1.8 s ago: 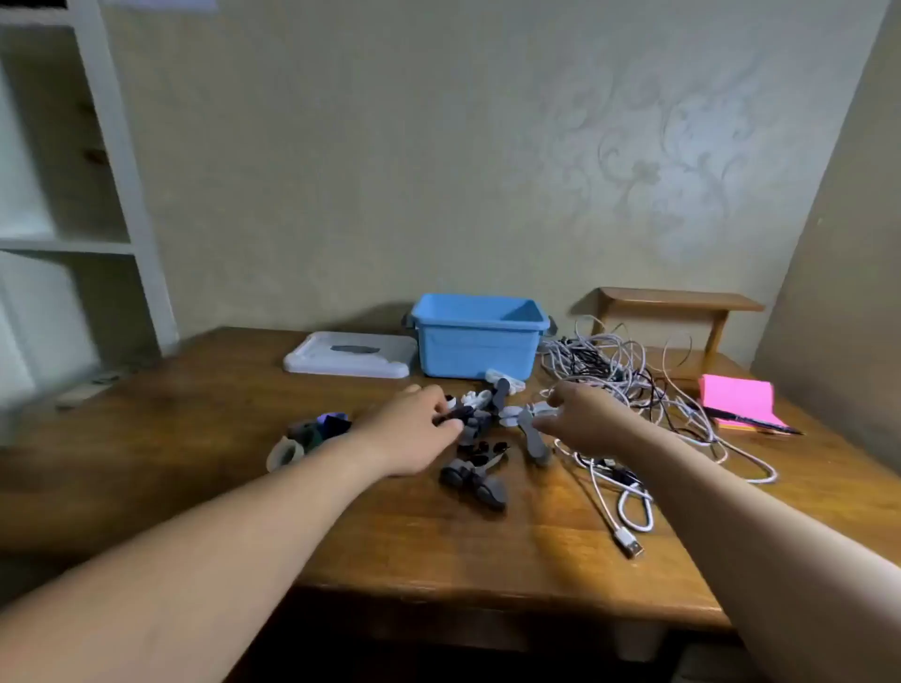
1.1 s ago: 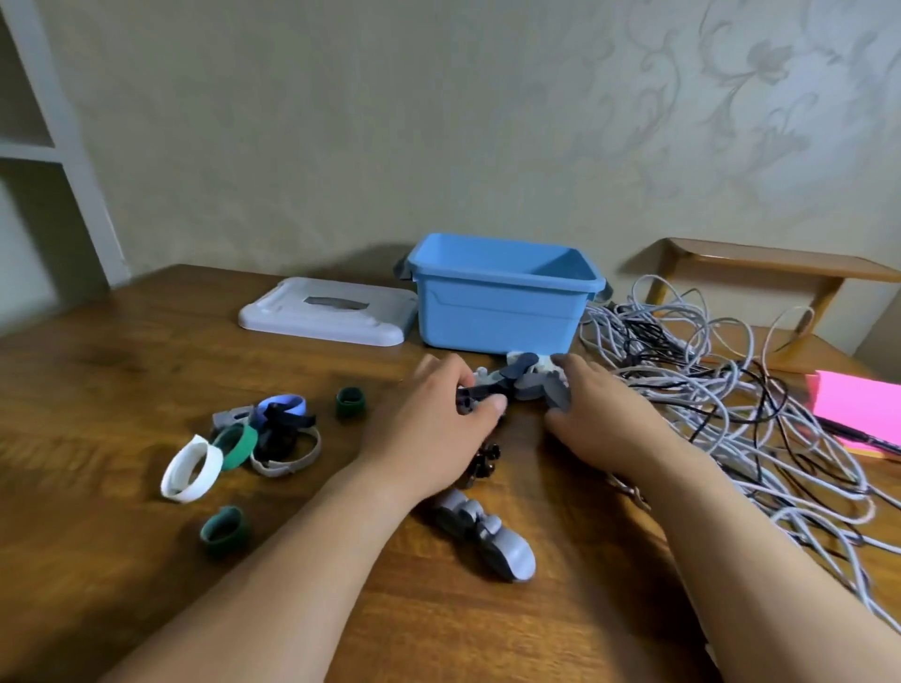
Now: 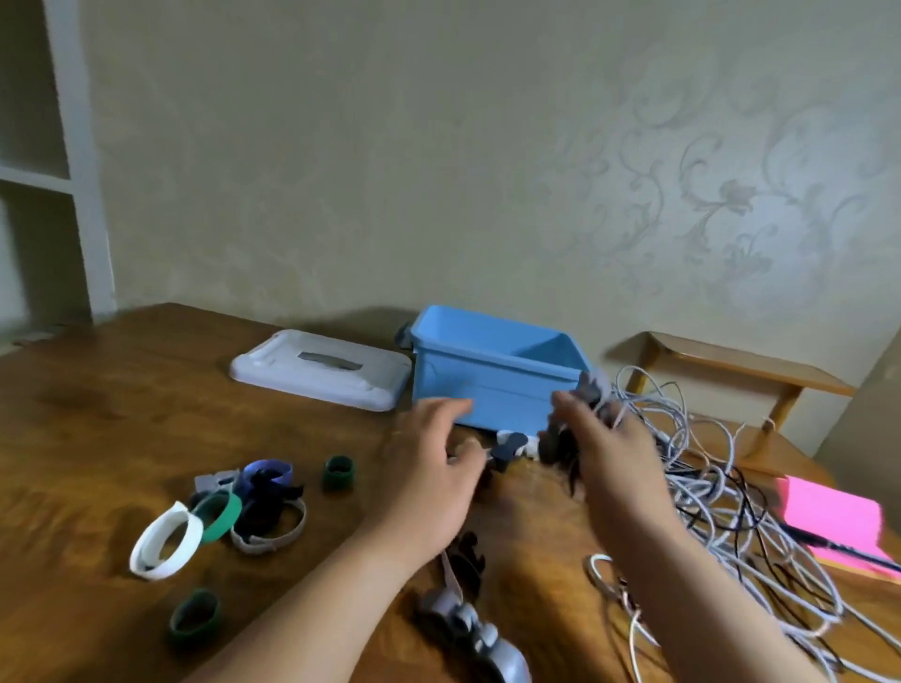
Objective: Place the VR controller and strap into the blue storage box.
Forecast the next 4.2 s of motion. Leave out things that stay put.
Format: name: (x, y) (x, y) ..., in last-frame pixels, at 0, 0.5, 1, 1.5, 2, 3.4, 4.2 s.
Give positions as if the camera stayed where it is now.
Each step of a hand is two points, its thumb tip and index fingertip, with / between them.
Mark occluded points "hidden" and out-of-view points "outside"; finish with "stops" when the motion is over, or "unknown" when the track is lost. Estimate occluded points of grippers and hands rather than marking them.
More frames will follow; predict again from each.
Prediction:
bunch of black and gray cable clips: (504, 449) (504, 449) (494, 456) (465, 444) (464, 464) (493, 430) hidden
black cable clip: hidden (468, 475) (472, 487) (455, 481) (445, 478) (421, 474) (421, 474)
left hand: (471, 433)/(470, 394) (452, 474)/(457, 428) (465, 497)/(459, 473) (446, 488)/(422, 438) (442, 467)/(447, 425) (493, 350)/(459, 372) (449, 390)/(434, 396)
right hand: (555, 398)/(553, 411) (507, 326)/(527, 313) (506, 465)/(512, 447) (460, 459)/(467, 447) (460, 520)/(471, 463) (485, 462)/(503, 444) (507, 422)/(518, 408)

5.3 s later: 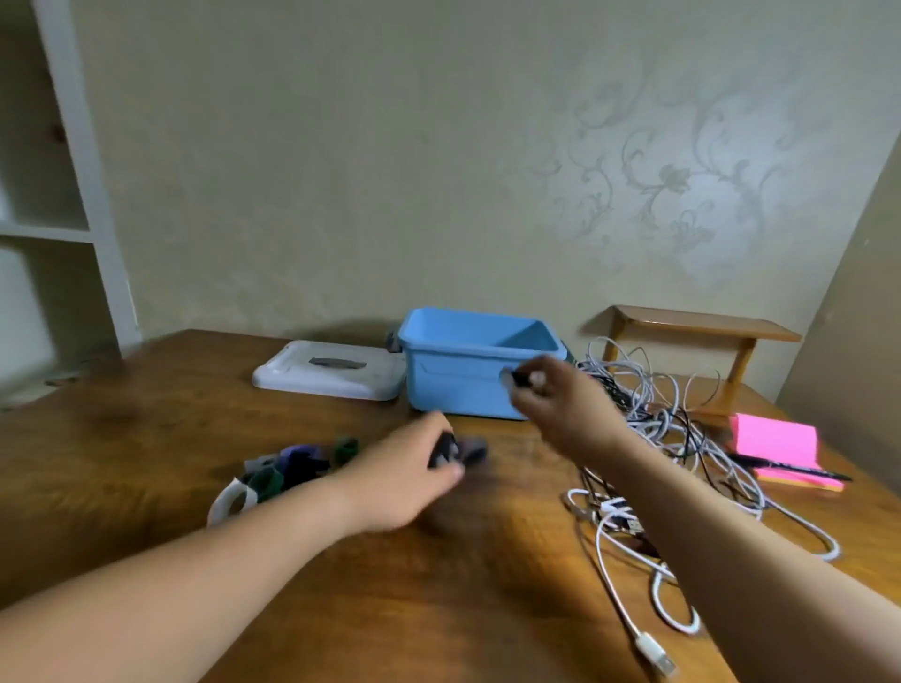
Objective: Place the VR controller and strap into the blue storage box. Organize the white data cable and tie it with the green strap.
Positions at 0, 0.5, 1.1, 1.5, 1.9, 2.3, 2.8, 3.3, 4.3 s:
large gray cable clips: (459, 451) (467, 293) hidden hidden hidden hidden hidden hidden hidden
white USB data cable: (608, 570) (608, 570) (608, 570) (608, 570) (574, 441) (479, 367) (455, 399) (440, 451) (491, 406)
left hand: (471, 461)/(461, 452) (464, 307)/(466, 291) (472, 371)/(470, 351) (565, 493)/(546, 496) (538, 442)/(534, 455) (451, 389)/(463, 395) (464, 394)/(484, 405) (388, 365)/(396, 377) (491, 400)/(491, 424)
right hand: (505, 387)/(514, 382) (524, 324)/(511, 316) (561, 375)/(549, 361) (607, 423)/(600, 424) (620, 431)/(614, 440) (514, 375)/(509, 385) (472, 429)/(468, 416) (523, 433)/(548, 440) (515, 408)/(524, 427)

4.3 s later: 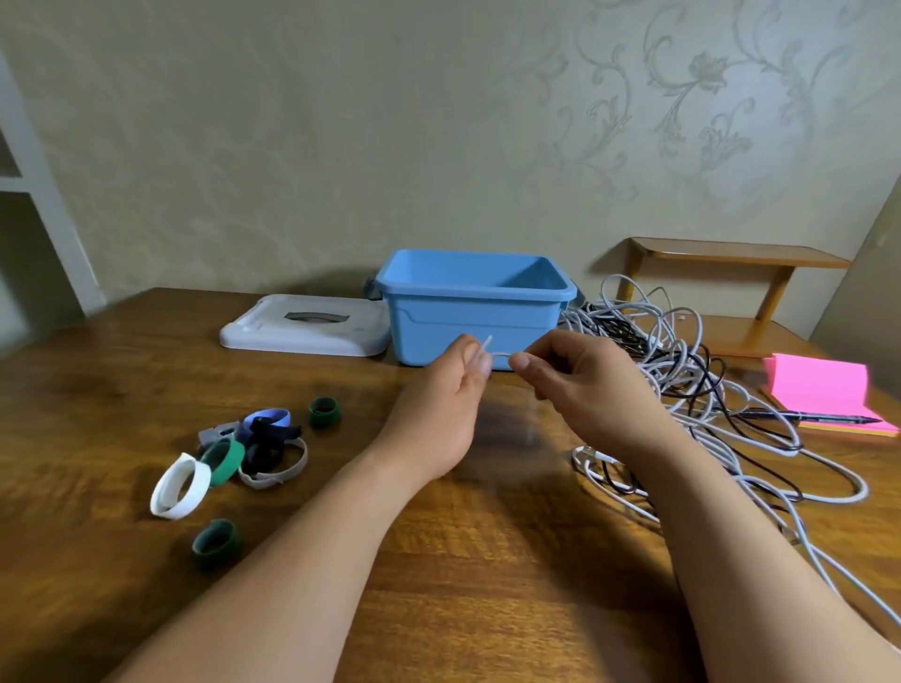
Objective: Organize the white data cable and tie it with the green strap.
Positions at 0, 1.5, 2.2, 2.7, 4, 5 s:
white USB data cable: (487, 355) (499, 367) (452, 360) (433, 371) (489, 384) (508, 369)
left hand: (487, 348)/(488, 376) (516, 357)/(526, 370) (474, 321)/(478, 358) (441, 321)/(464, 344) (520, 389)/(522, 388) (501, 384)/(504, 405)
right hand: (517, 357)/(527, 379) (517, 375)/(521, 391) (502, 364)/(499, 387) (467, 395)/(480, 387) (498, 368)/(506, 377) (494, 356)/(477, 366)

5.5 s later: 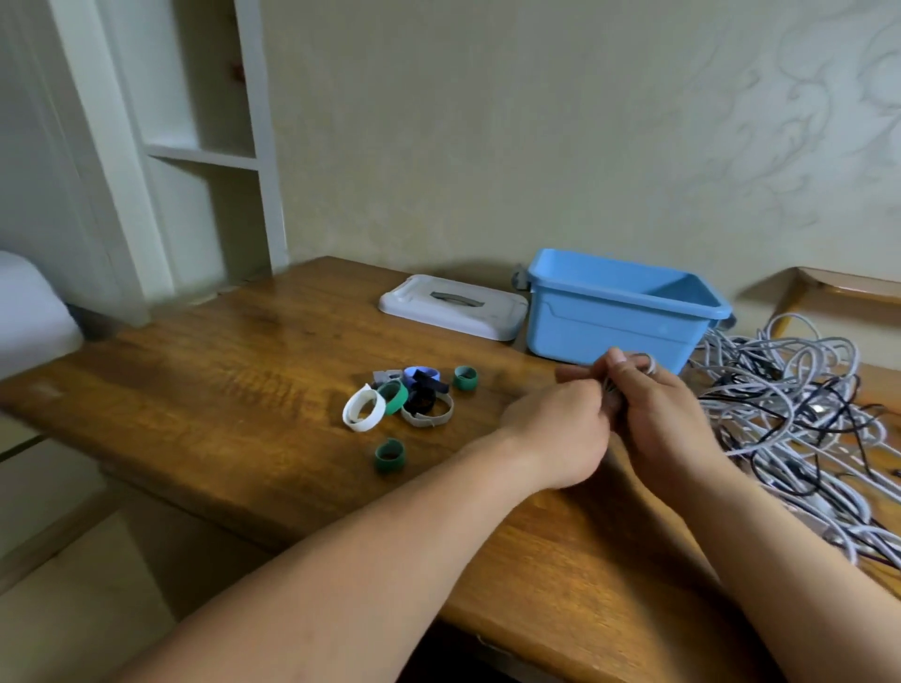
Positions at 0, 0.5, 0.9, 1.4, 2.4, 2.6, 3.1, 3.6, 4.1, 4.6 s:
white USB data cable: (622, 377) (444, 293) (461, 293) (579, 343) (597, 360) (595, 354) (592, 350) (608, 356) (620, 358) (620, 353)
green velcro strap: (389, 455) (389, 455) (496, 391) (614, 361) (584, 375) (569, 359) (575, 364) (584, 370) (600, 369) (598, 362)
left hand: (612, 393)/(606, 408) (443, 298)/(440, 336) (465, 302)/(468, 338) (586, 350)/(584, 380) (582, 354)/(597, 383) (581, 357)/(602, 374) (563, 340)/(585, 327) (583, 340)/(599, 358) (606, 383)/(600, 364) (592, 359)/(589, 364)
right hand: (610, 354)/(585, 376) (412, 473)/(401, 442) (500, 390)/(502, 399) (622, 367)/(619, 375) (596, 373)/(590, 394) (589, 374)/(595, 395) (589, 373)/(580, 379) (596, 372)/(591, 393) (600, 367)/(599, 385) (606, 368)/(599, 380)

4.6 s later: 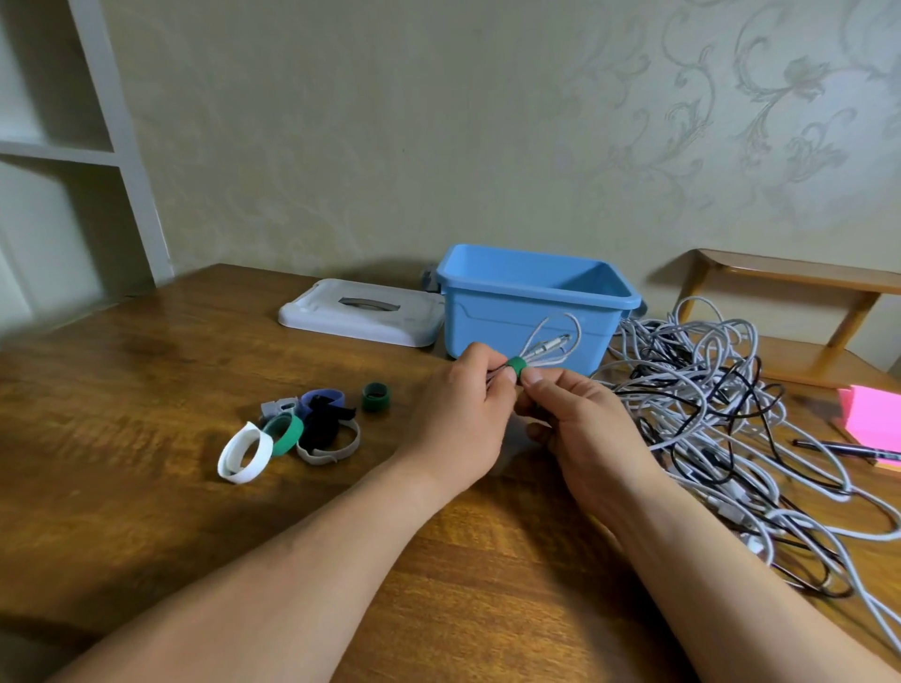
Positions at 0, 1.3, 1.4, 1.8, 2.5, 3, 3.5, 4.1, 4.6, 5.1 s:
white USB data cable: (535, 356) (535, 363) (537, 360) (548, 355) (554, 356) (520, 393) (505, 377) (531, 398) stops
green velcro strap: (515, 366) (523, 370) (520, 371) (532, 366) (535, 366) (516, 394) (517, 379) (513, 390) stops
white data cable: hidden hidden hidden hidden hidden hidden hidden (723, 497) (722, 487) (597, 410)
left hand: (506, 365)/(505, 370) (527, 392)/(517, 376) (518, 380)/(514, 378) (512, 364)/(519, 383) (521, 377)/(533, 396) (495, 390)/(508, 387) (487, 398)/(489, 360) (617, 489)/(621, 498) (704, 539)/(683, 524) (574, 424)/(569, 385)
right hand: (522, 373)/(515, 388) (528, 361)/(520, 390) (525, 363)/(518, 389) (523, 380)/(515, 389) (534, 371)/(536, 386) (529, 399)/(531, 376) (529, 382)/(527, 375) (747, 458)/(743, 466) (767, 516)/(718, 492) (638, 420)/(620, 406)

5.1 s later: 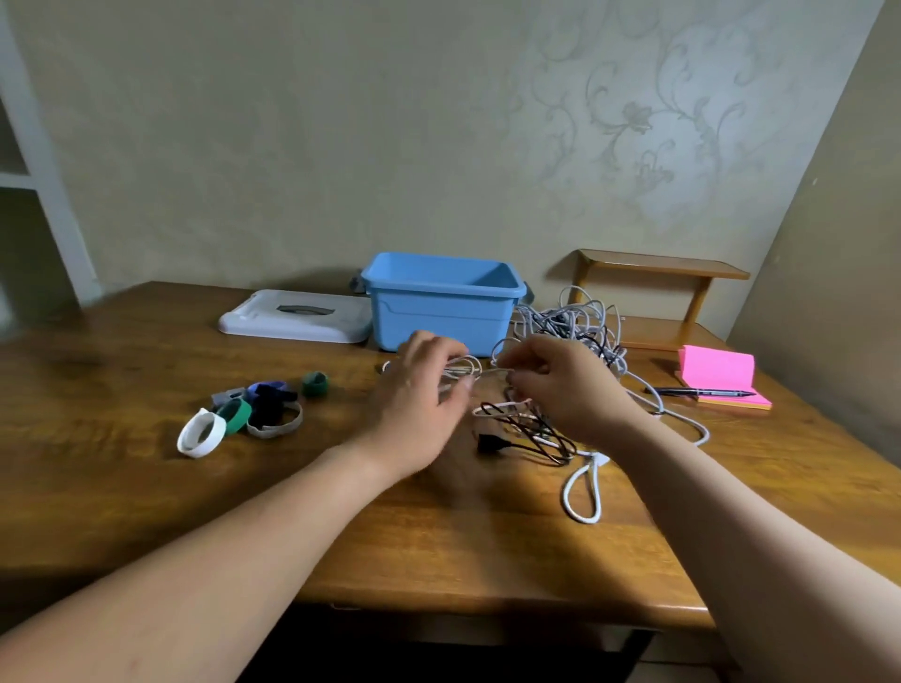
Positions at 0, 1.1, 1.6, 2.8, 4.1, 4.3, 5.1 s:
white data cable: (487, 372) (398, 321) (425, 358) (399, 316) (400, 314) (399, 309) (366, 333)
left hand: (469, 382)/(465, 354) (389, 310)/(410, 332) (420, 324)/(427, 346) (419, 316)/(436, 337) (414, 320)/(426, 346) (413, 311)/(413, 345) (358, 298)/(379, 325)
right hand: (516, 376)/(503, 367) (395, 358)/(411, 376) (441, 358)/(457, 345) (409, 358)/(420, 352) (474, 331)/(477, 342) (465, 332)/(465, 328) (415, 372)/(428, 365)

